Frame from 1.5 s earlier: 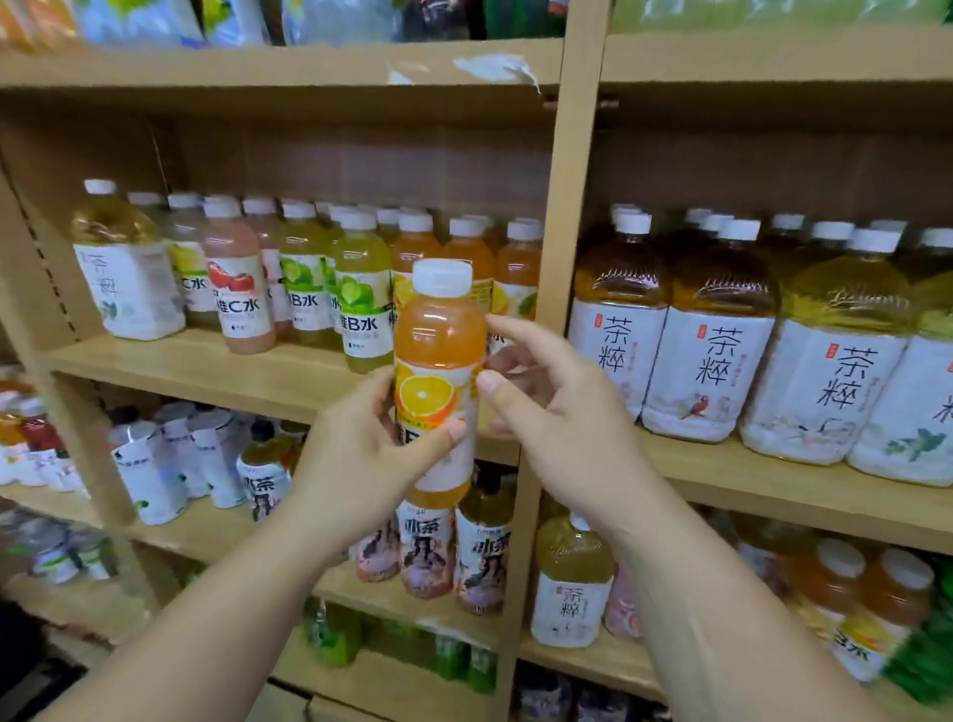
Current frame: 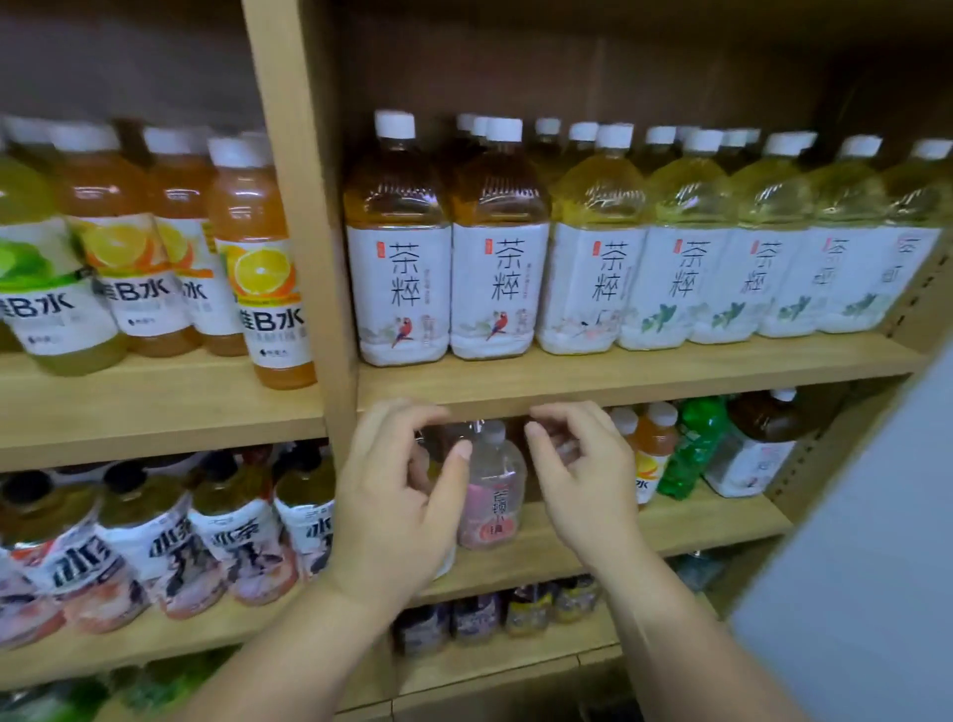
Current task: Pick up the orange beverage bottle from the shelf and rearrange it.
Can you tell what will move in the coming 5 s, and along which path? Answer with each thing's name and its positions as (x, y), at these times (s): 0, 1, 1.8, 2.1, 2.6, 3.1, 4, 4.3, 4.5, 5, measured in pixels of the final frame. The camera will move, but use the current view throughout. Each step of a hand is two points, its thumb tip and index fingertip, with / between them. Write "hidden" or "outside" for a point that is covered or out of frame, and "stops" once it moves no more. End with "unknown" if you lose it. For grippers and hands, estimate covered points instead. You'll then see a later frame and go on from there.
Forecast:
orange vitamin B drink bottle: (621, 426) (662, 458) (619, 519) (536, 488) (50, 373) (111, 274) (75, 261) (75, 261) (115, 264) (156, 266)
orange vitamin B drink bottle: (649, 453) (695, 458) (702, 504) (638, 485) (320, 392) (102, 356) outside outside outside (36, 268)
left hand: (457, 444)/(447, 415) (632, 442)/(607, 424) (556, 490)/(552, 469) (479, 441)/(459, 416) (12, 250)/(38, 216) (124, 159)/(122, 186) (48, 378)/(19, 287) (20, 315)/outside (68, 307)/(34, 273) (140, 338)/(45, 251)
right hand: (536, 426)/(532, 416) (658, 454)/(672, 442) (658, 462)/(660, 458) (592, 415)/(608, 425) (372, 287)/(399, 306) (220, 247)/(269, 260) outside (52, 259)/(75, 186) (121, 327)/(107, 197) (172, 357)/(152, 221)

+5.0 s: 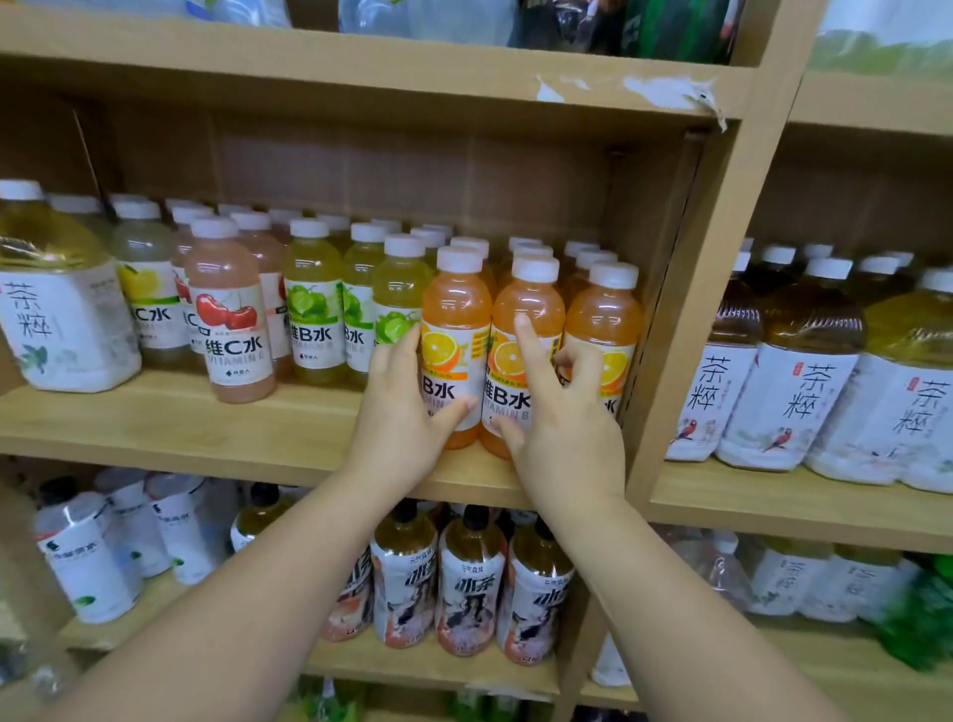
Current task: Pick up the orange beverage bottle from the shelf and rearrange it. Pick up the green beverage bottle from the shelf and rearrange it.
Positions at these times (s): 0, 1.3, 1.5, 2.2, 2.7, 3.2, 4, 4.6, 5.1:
green Sprite bottle: (920, 613) (920, 613) (920, 613) (908, 609) outside outside outside outside outside
left hand: (466, 401)/(419, 327) (766, 659)/(740, 614) (875, 674)/(837, 612) outside/(925, 572) outside outside outside outside outside
right hand: (497, 424)/(527, 320) (820, 616)/(816, 607) (935, 643)/(935, 627) outside outside outside outside outside outside

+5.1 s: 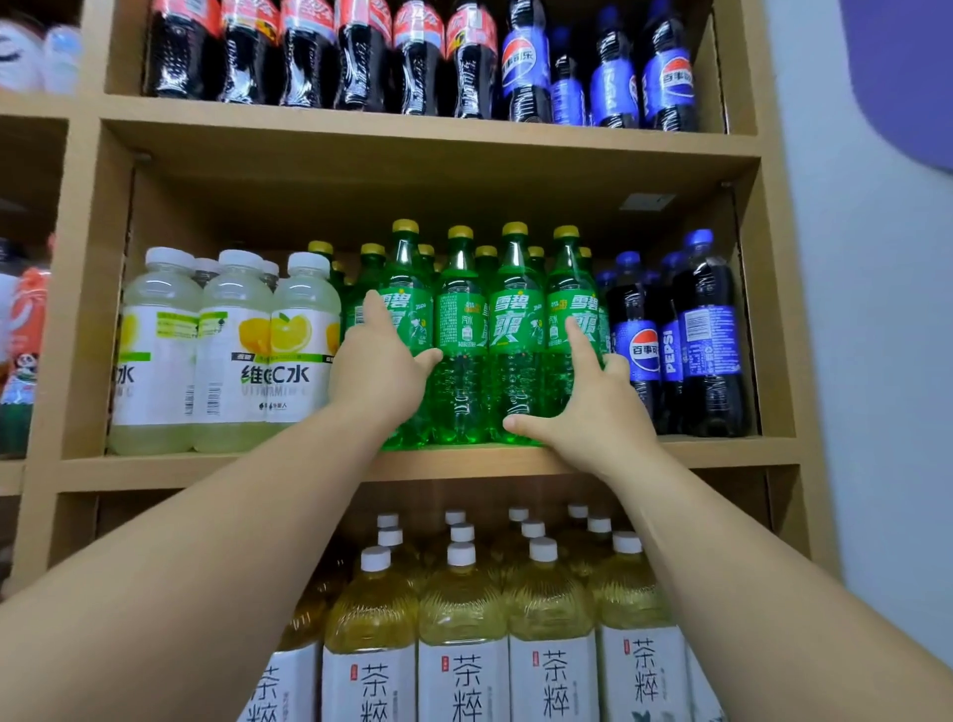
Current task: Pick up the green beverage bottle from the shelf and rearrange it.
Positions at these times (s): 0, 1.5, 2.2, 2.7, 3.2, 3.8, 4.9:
green Sprite bottle: (404, 330) (379, 296) (379, 296) hidden hidden hidden hidden
pale lemon vitamin C drink bottle: (302, 345) (303, 354) (164, 334) outside outside outside outside
left hand: (433, 348)/(358, 285) (227, 379)/(222, 282) (142, 373)/(138, 269) outside outside outside outside
right hand: (501, 422)/(572, 314) (267, 320)/(313, 246) (125, 317)/(205, 192) outside outside outside outside

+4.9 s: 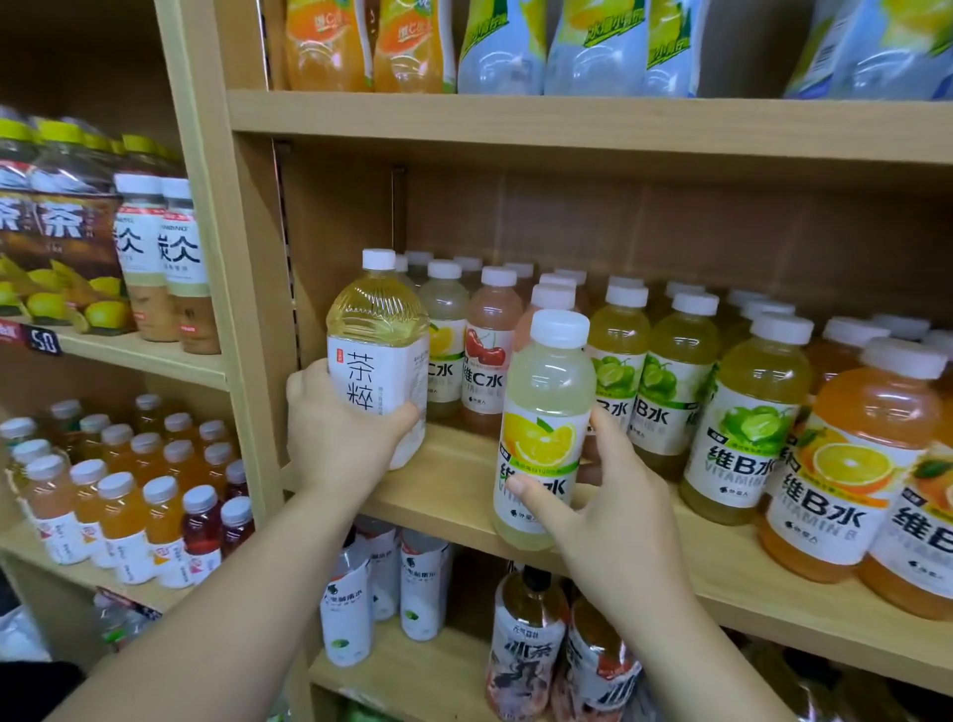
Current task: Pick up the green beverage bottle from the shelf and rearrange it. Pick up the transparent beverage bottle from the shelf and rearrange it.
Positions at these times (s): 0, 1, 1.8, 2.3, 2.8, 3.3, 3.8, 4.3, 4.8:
pale lemon vitamin C drink bottle: (542, 432) (377, 350) (367, 337) stops
large tea bottle with green leaf label: (377, 362) (207, 412) (597, 502) hidden hidden hidden outside hidden hidden
left hand: (417, 402)/(355, 371) (275, 466)/(209, 422) unknown
right hand: (504, 484)/(561, 397) (355, 392)/(392, 377) (519, 526)/(560, 405) outside unknown

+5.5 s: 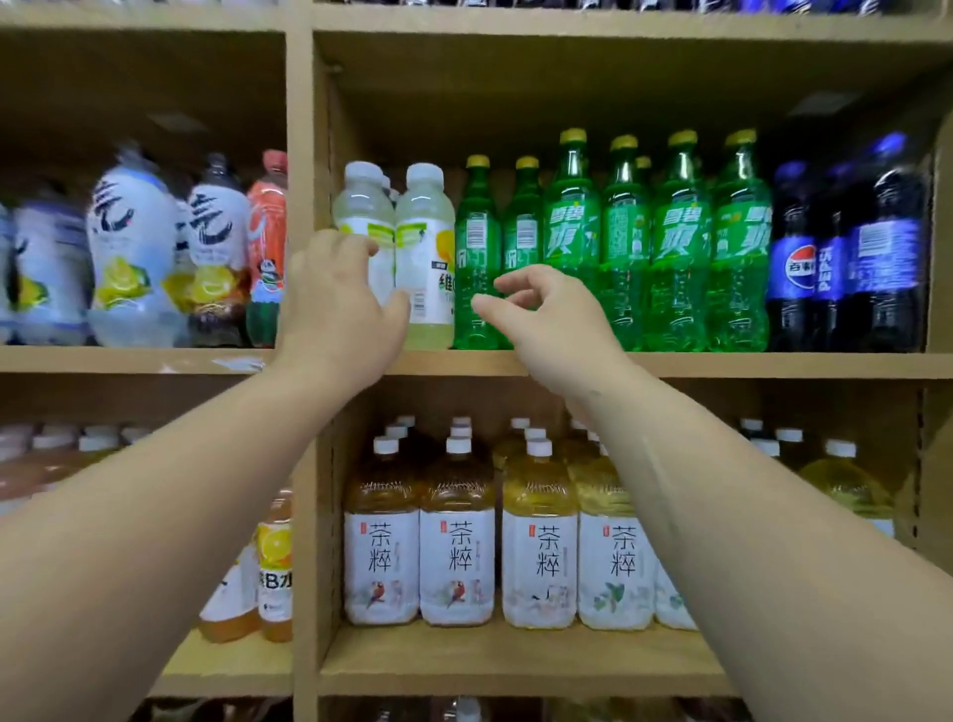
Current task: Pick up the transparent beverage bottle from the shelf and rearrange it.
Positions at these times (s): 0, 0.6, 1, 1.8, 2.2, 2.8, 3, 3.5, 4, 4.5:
pale lemon vitamin C drink bottle: (363, 246) (365, 251) (379, 253) (288, 222) outside outside outside outside outside outside
pale lemon vitamin C drink bottle: (424, 256) (428, 257) (469, 257) (457, 239) (196, 370) outside outside outside outside outside
left hand: (398, 288)/(368, 251) (389, 292)/(357, 278) (402, 285)/(356, 273) (323, 283)/(293, 237) outside outside outside outside outside outside
right hand: (474, 289)/(491, 282) (388, 304)/(426, 282) (440, 302)/(480, 282) (419, 300)/(451, 258) (126, 469)/(174, 390) outside outside outside outside outside

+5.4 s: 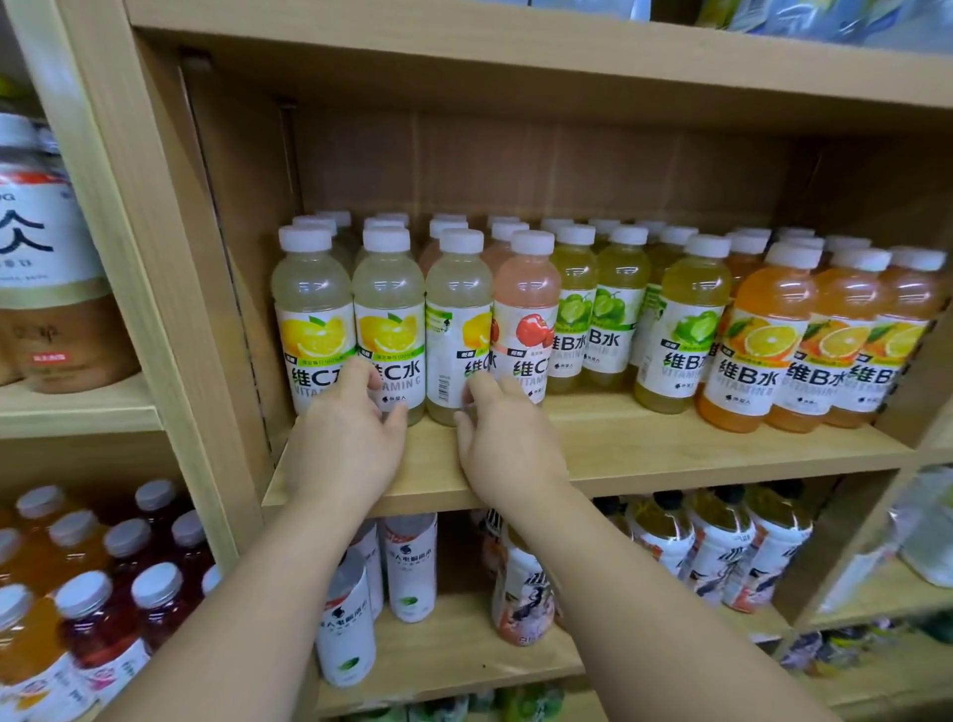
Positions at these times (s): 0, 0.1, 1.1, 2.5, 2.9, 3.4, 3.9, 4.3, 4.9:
large tea bottle with crane label: hidden hidden outside (924, 553) outside outside outside outside outside
left hand: (398, 400)/(376, 389) (405, 400)/(379, 388) outside (915, 578)/(863, 520) outside outside outside outside/(940, 473) outside
right hand: (461, 406)/(469, 397) (472, 424)/(477, 419) outside (914, 513)/(909, 505) outside outside outside outside outside

